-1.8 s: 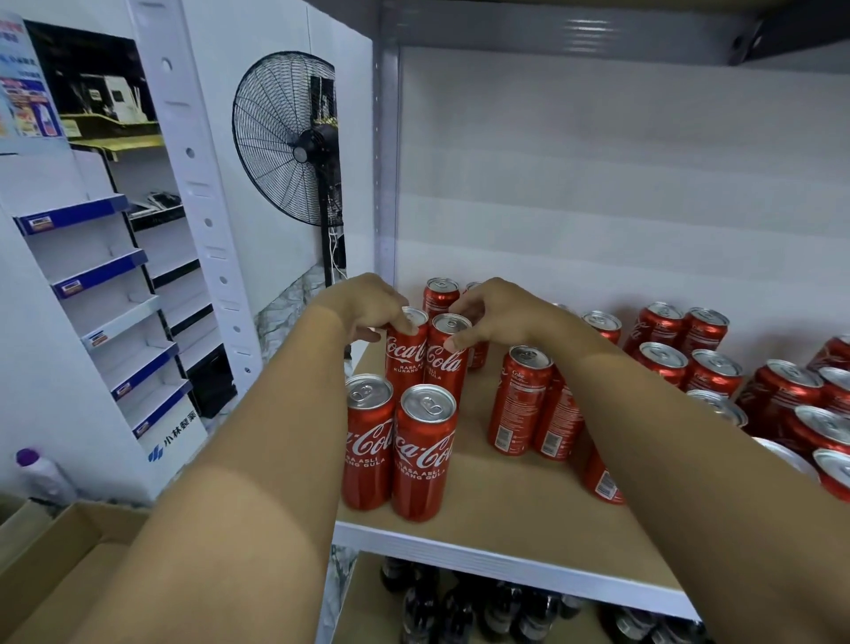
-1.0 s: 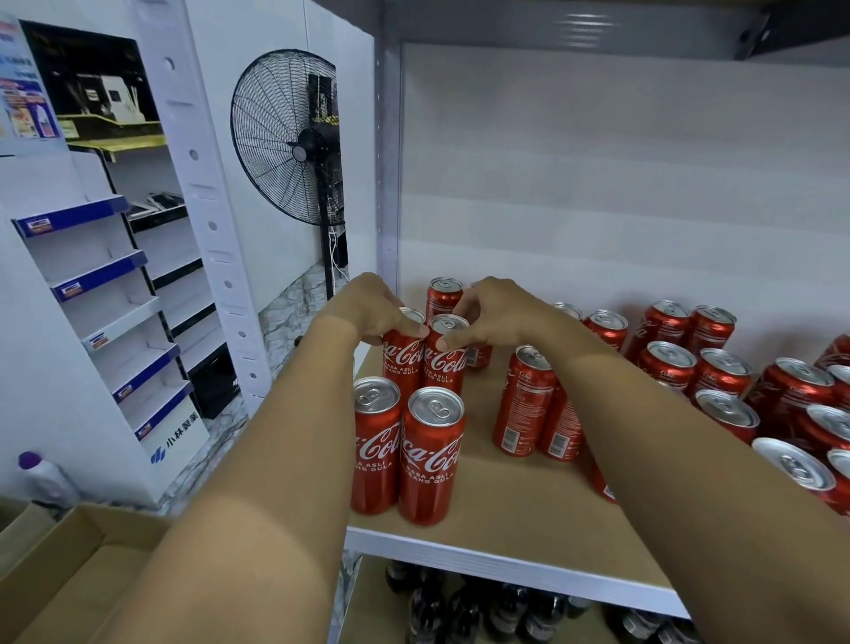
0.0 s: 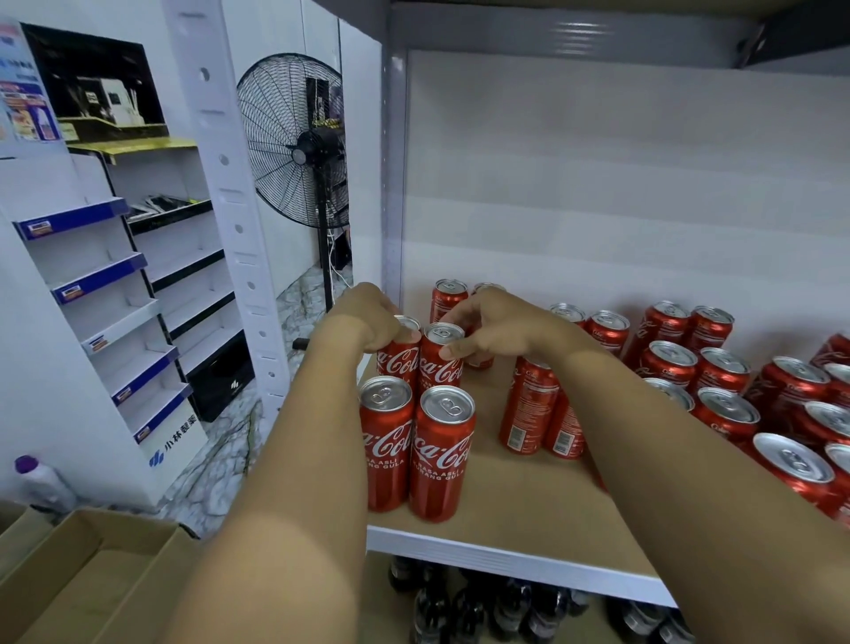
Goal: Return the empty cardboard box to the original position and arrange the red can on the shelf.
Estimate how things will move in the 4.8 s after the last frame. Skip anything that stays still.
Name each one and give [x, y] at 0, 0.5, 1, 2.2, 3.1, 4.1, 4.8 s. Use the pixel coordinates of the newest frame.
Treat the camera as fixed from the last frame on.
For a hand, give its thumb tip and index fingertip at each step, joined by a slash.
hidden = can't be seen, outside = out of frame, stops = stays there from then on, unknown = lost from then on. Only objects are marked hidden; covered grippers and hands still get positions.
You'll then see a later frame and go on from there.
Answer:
red Coca-Cola can: [397, 356] [394, 357] [391, 358] [434, 341] stops
red Coca-Cola can: [441, 357] [444, 358] [445, 361] [431, 373] stops
red Coca-Cola can: [449, 299] [449, 299] [449, 299] [455, 314] [455, 315] [455, 314] [431, 309]
red Coca-Cola can: [481, 356] [481, 356] [481, 356] [488, 326] [487, 331] [489, 331] [468, 324]
left hand: [420, 332]/[403, 317] [420, 339]/[404, 325] [419, 322]/[402, 297] [480, 300]/[444, 295] [470, 303]/[450, 282] [467, 306]/[454, 287] [436, 305]/[429, 291]
right hand: [442, 353]/[437, 332] [444, 355]/[440, 335] [447, 344]/[451, 307] [482, 306]/[501, 294] [482, 309]/[495, 286] [484, 314]/[495, 299] [465, 311]/[468, 295]

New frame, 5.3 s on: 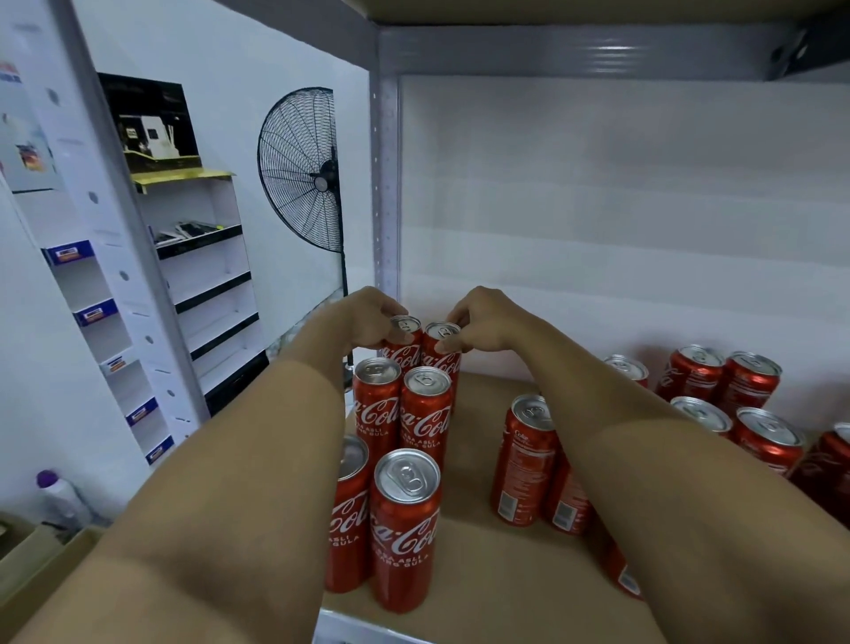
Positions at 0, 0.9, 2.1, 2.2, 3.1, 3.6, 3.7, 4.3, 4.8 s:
red Coca-Cola can: [571, 485] [571, 485] [605, 495] [604, 493] [586, 491] [581, 495] stops
left hand: [406, 343]/[405, 322] [406, 341]/[402, 308] [539, 436]/[559, 404] [560, 436]/[547, 387] [538, 431]/[541, 414] [529, 444]/[533, 417] [538, 444]/[536, 400] [529, 440]/[538, 408] [531, 462]/[532, 426]
right hand: [436, 351]/[448, 334] [434, 351]/[456, 313] [588, 460]/[575, 412] [570, 452]/[584, 409] [580, 452]/[581, 420] [580, 465]/[576, 427] [575, 463]/[571, 413] [579, 459]/[566, 412] [574, 472]/[569, 427]

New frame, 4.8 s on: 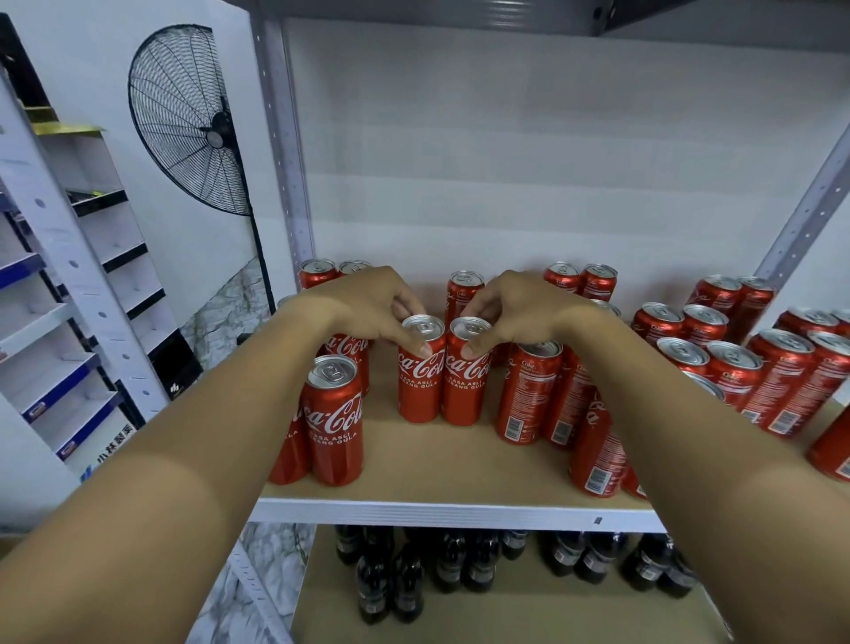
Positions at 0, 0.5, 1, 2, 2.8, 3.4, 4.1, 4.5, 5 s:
red Coca-Cola can: [421, 369] [417, 403] [422, 420] stops
red Coca-Cola can: [466, 370] [468, 408] [475, 423] stops
red Coca-Cola can: [529, 393] [529, 393] [529, 393] [529, 393] [531, 390] [511, 379] [445, 338] stops
red Coca-Cola can: [568, 400] [568, 400] [568, 400] [568, 400] [576, 394] [554, 381] [490, 339] stops
left hand: [430, 352]/[431, 329] [423, 381]/[431, 354] [435, 401]/[439, 371] [434, 409]/[438, 373] [547, 344]/[527, 315] [536, 356]/[515, 336] [472, 333]/[456, 316] [455, 324]/[439, 316] [455, 326]/[443, 313]
right hand: [461, 354]/[459, 326] [469, 395]/[458, 360] [477, 407]/[461, 370] [476, 408]/[462, 371] [569, 353]/[571, 323] [538, 359]/[542, 341] [468, 341]/[479, 308] [487, 344]/[484, 310] [484, 334]/[481, 313]

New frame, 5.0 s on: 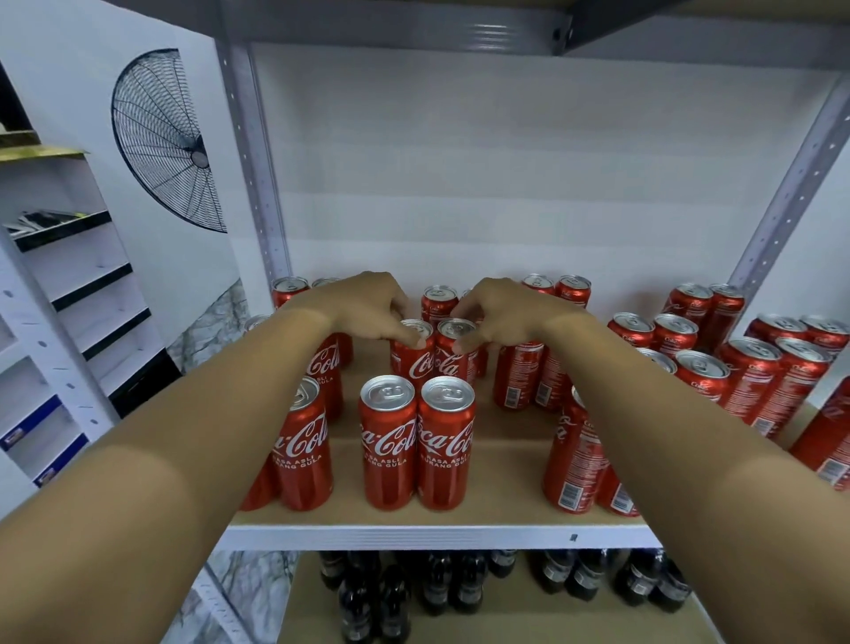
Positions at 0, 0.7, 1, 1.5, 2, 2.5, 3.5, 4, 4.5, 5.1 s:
left hand: [424, 343]/[413, 329] [407, 344]/[416, 317] [416, 345]/[400, 330] [413, 341]/[409, 319] [402, 342]/[405, 321] [407, 300]/[406, 295] [459, 309]/[449, 281] [453, 306]/[444, 280] stops
right hand: [453, 350]/[452, 329] [451, 347]/[445, 306] [438, 342]/[447, 322] [436, 352]/[441, 319] [435, 350]/[436, 322] [448, 305]/[453, 290] [470, 307]/[476, 275] [469, 302]/[484, 281] [469, 304]/[477, 273] [466, 302]/[479, 281]

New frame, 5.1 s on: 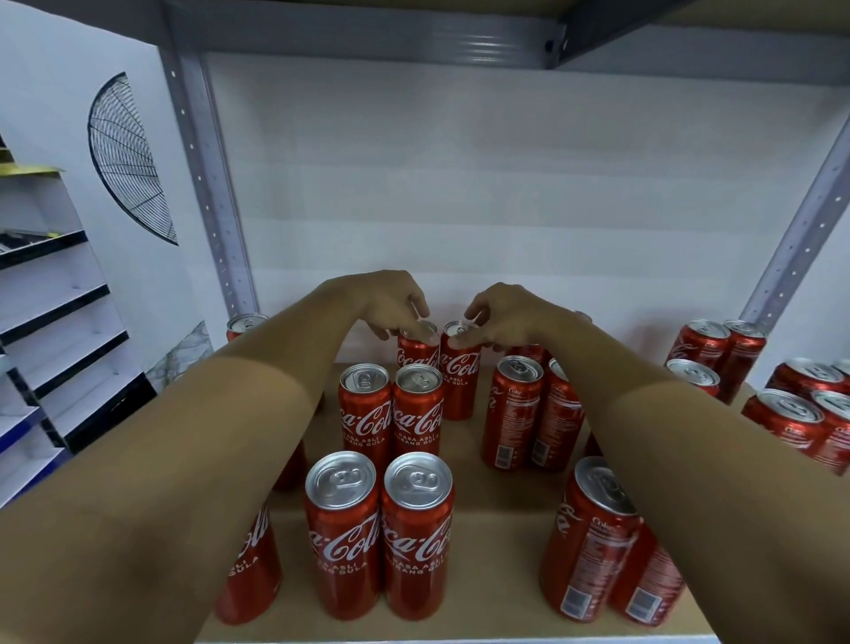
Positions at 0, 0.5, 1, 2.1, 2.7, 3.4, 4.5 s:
red Coca-Cola can: [418, 348] [417, 348] [390, 347] [371, 342] [376, 332] stops
red Coca-Cola can: [460, 370] [458, 369] [430, 347] [409, 343] [435, 365] stops
red Coca-Cola can: [511, 412] [511, 412] [511, 412] [511, 412] [511, 412] [500, 411] [489, 404]
left hand: [435, 341]/[427, 317] [430, 348]/[423, 327] [398, 349]/[396, 328] [386, 336]/[383, 317] [407, 331]/[409, 289] [548, 382]/[516, 360] [532, 376]/[521, 355]
right hand: [449, 344]/[465, 318] [459, 349]/[459, 312] [429, 350]/[432, 330] [413, 345]/[417, 332] [435, 343]/[439, 308] [551, 380]/[556, 365] [556, 388]/[545, 352]

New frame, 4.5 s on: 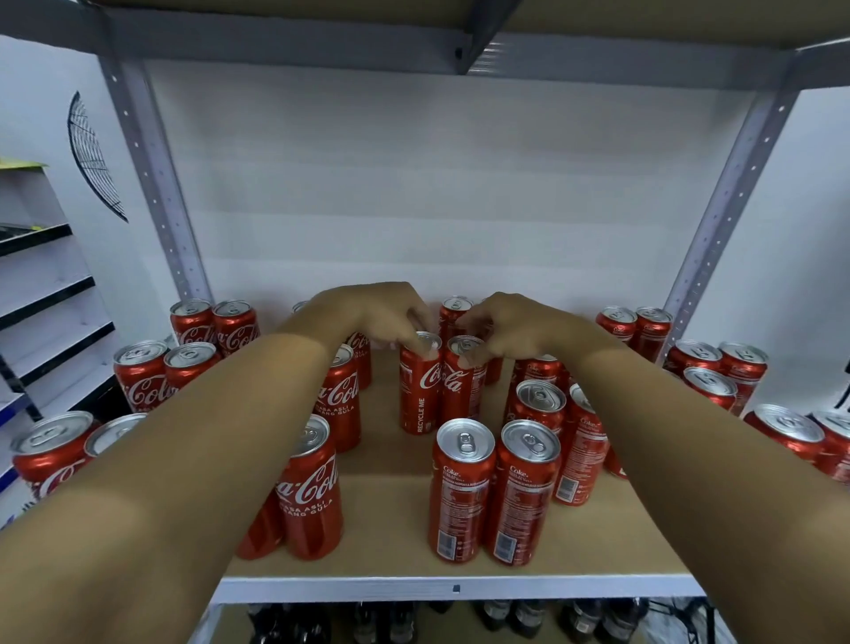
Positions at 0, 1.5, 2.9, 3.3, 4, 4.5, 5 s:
red Coca-Cola can: [420, 384] [415, 384] [415, 392] [416, 392] [417, 357] stops
left hand: [434, 354]/[433, 336] [418, 360]/[429, 337] [426, 365]/[430, 344] [428, 365]/[431, 342] [501, 454]/[478, 429] [475, 480]/[486, 413] [468, 469]/[476, 411]
right hand: [455, 364]/[456, 333] [457, 363]/[448, 336] [459, 369]/[449, 333] [459, 369]/[451, 332] [497, 415]/[495, 412] [514, 467]/[507, 409] [507, 476]/[495, 424]

